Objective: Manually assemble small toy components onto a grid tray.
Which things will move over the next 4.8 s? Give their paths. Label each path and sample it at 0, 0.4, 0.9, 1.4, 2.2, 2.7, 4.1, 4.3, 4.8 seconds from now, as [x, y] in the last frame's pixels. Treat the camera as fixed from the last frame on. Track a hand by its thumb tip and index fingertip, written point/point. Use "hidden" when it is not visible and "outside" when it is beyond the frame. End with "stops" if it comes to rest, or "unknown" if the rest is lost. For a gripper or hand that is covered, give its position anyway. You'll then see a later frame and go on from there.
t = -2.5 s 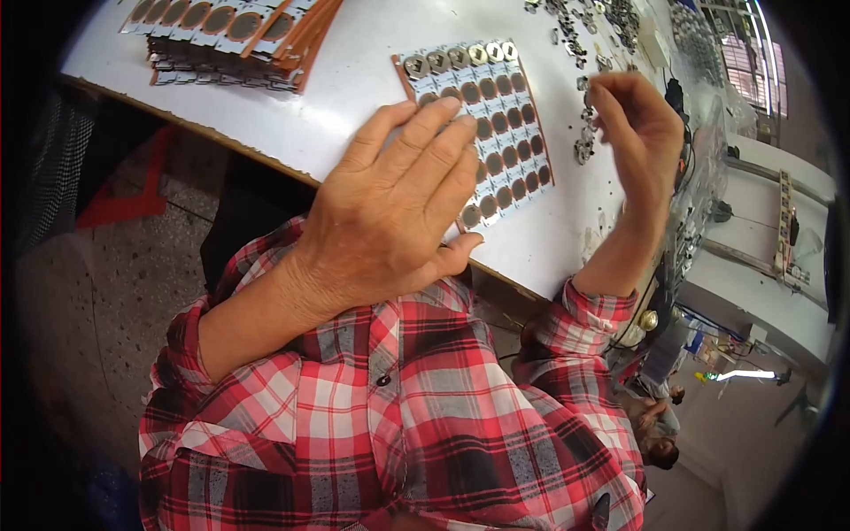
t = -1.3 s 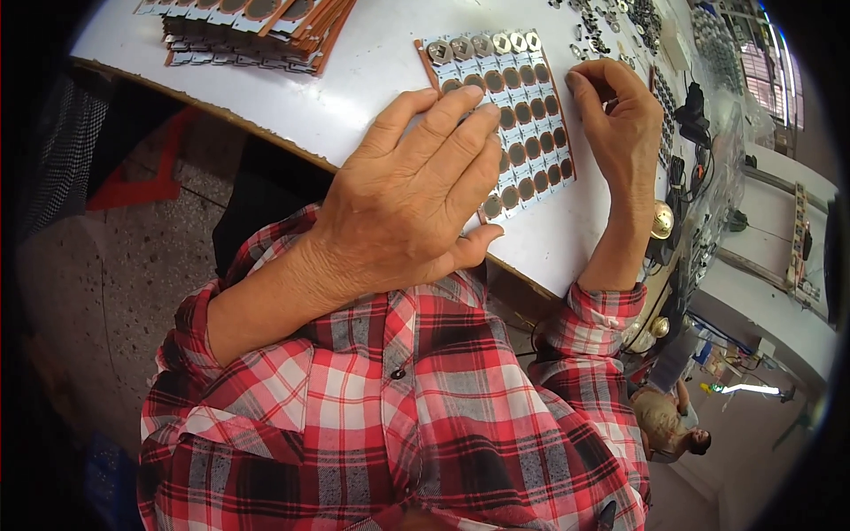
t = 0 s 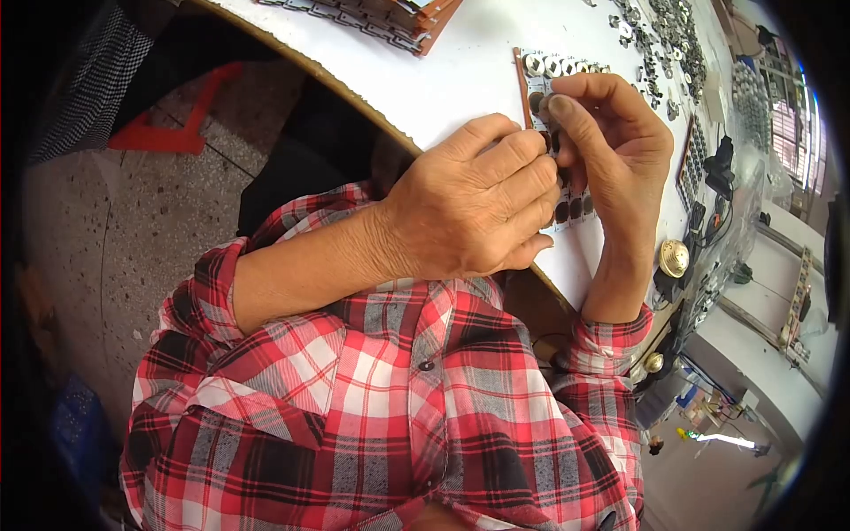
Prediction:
small silver metal disc: hidden hidden hidden [636, 136] [596, 115] [561, 102] [554, 95] stops
right hand: [559, 99]/[556, 86] [546, 109]/[547, 98] [582, 110]/[581, 87] [638, 132]/[636, 125] [604, 113]/[602, 88] [572, 106]/[573, 86] [635, 164]/[633, 150] [641, 149]/[635, 140] [636, 138]/[634, 138]

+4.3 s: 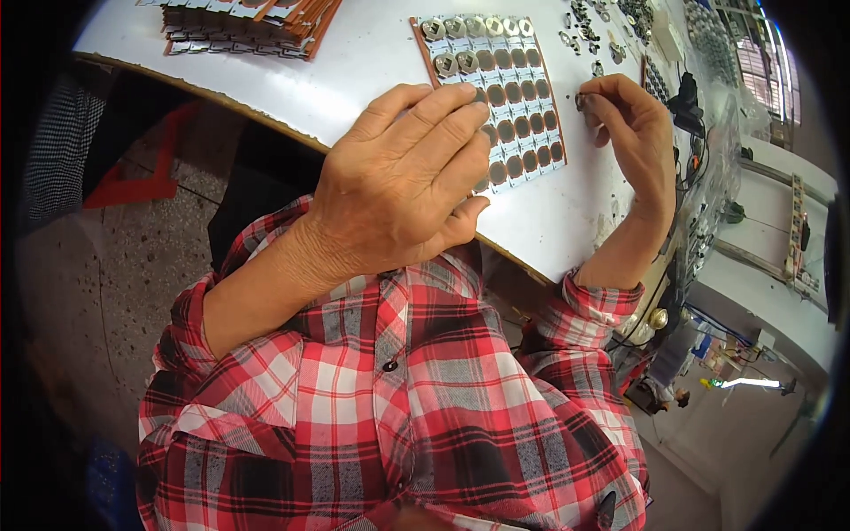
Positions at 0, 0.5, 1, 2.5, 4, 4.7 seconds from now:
small silver metal disc: [580, 102] [578, 97] [499, 60] [485, 60] stops
small silver metal disc: hidden hidden hidden [579, 68] [561, 60] [508, 60]
right hand: [589, 99]/[582, 92] [581, 89]/[579, 90] [517, 60]/[508, 47] [587, 83]/[580, 57] [561, 66]/[555, 48] [513, 62]/[514, 44]

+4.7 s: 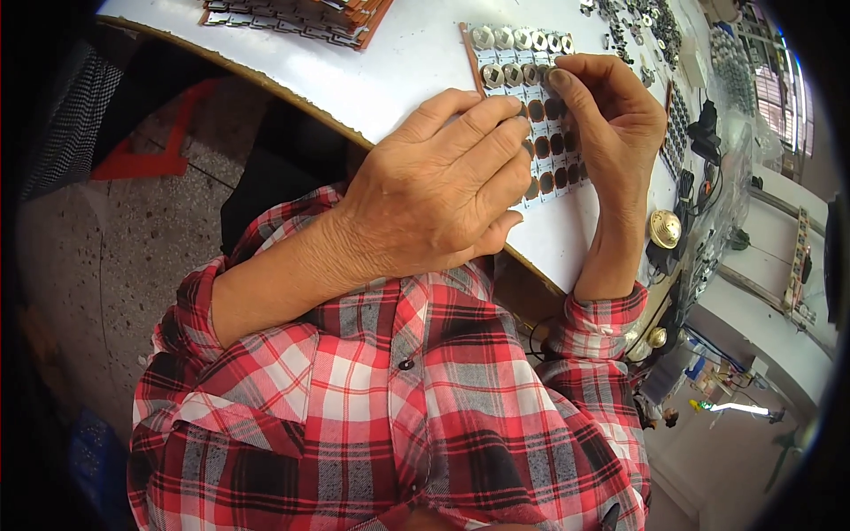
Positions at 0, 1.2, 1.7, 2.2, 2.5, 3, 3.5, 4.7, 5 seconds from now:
small silver metal disc: hidden [611, 88] [608, 92] [568, 72] stops
right hand: [552, 76]/[554, 58] [611, 92]/[609, 74] [617, 94]/[607, 80] [572, 77]/[569, 58] [571, 74]/[567, 57] [570, 75]/[568, 57] [570, 77]/[564, 64] [610, 100]/[613, 88] [608, 94]/[606, 81]

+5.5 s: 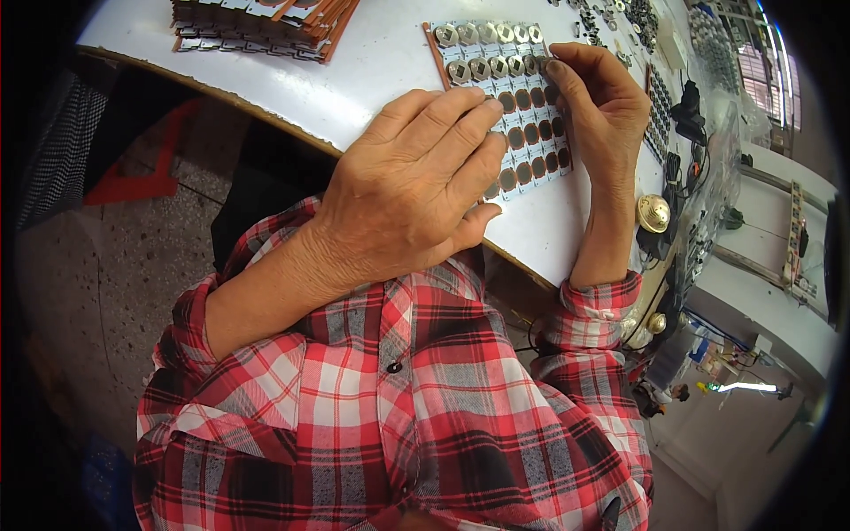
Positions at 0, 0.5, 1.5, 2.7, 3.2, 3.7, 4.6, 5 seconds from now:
small silver metal disc: [547, 64] [543, 63] [533, 53] stops
small silver metal disc: hidden hidden [598, 80] [585, 85] [503, 91] [520, 86] [462, 110] [461, 111]
left hand: [475, 202]/[498, 143] [477, 202]/[502, 134] [471, 190]/[492, 122] [498, 184]/[505, 104] [484, 115]/[479, 100] [447, 84]/[460, 63] [436, 71]/[452, 36] [463, 74]/[477, 51]
right hand: [553, 67]/[552, 48] [551, 71]/[544, 54] [604, 89]/[600, 72] [584, 90]/[591, 76] [531, 101]/[539, 86] [531, 88]/[531, 59] [477, 111]/[473, 98] [574, 80]/[572, 61]

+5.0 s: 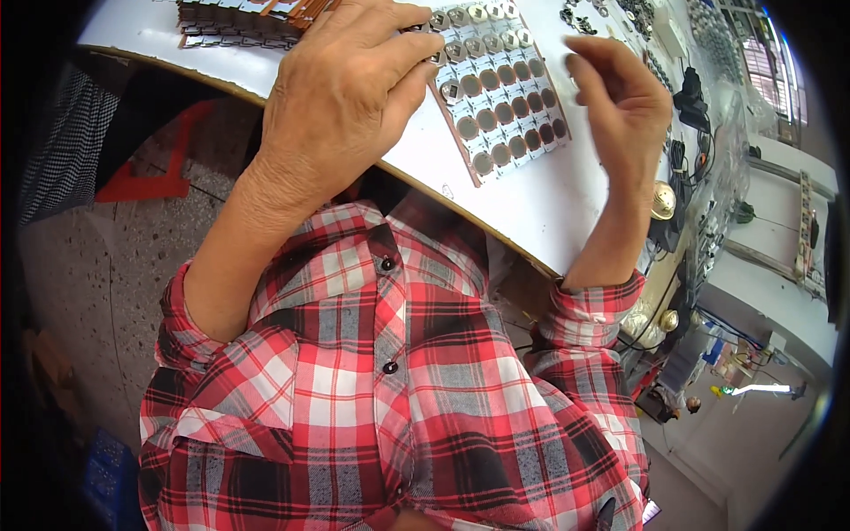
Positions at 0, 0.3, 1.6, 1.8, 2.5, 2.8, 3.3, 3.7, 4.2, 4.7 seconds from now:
small silver metal disc: hidden [585, 78] [469, 88] stops
small silver metal disc: hidden hidden hidden hidden hidden [573, 73] [564, 86] stops
left hand: [450, 58]/[459, 34] [417, 66]/[441, 36] [442, 65]/[441, 31] [430, 70]/[433, 37] [448, 60]/[479, 37] [427, 71]/[462, 44] [452, 58]/[482, 31] [450, 53]/[465, 31] [459, 41]/[481, 18] [465, 44]/[489, 17]
right hand: [566, 65]/[562, 47] [588, 73]/[586, 76] [488, 83]/[483, 67] [487, 78]/[484, 65] [541, 74]/[535, 48] [577, 76]/[568, 61] [577, 72]/[571, 58] [567, 79]/[561, 72] [568, 87]/[560, 70] [591, 76]/[575, 66]

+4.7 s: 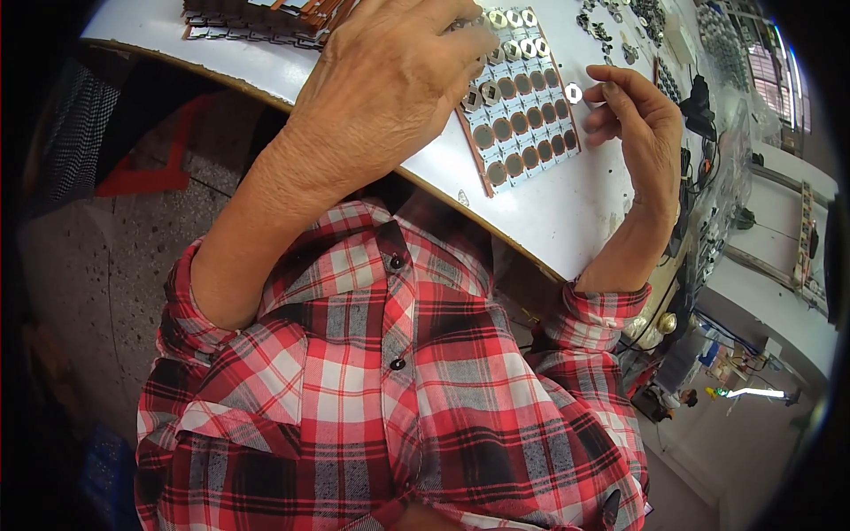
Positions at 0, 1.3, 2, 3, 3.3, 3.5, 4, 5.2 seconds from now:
small silver metal disc: [572, 93] [521, 88] [509, 85] stops
small silver metal disc: hidden hidden hidden [569, 49] [569, 49] [569, 49] [574, 62] [523, 84]
left hand: [490, 48]/[516, 23] [497, 88]/[513, 26] [495, 110]/[504, 34] [497, 107]/[512, 40] [508, 120]/[536, 50] unknown
right hand: [606, 84]/[590, 73] [529, 81]/[522, 67] [514, 84]/[513, 73] [640, 88]/[644, 73] [599, 73]/[598, 56] [571, 57]/[566, 31] [584, 67]/[576, 48] [539, 82]/[532, 78]

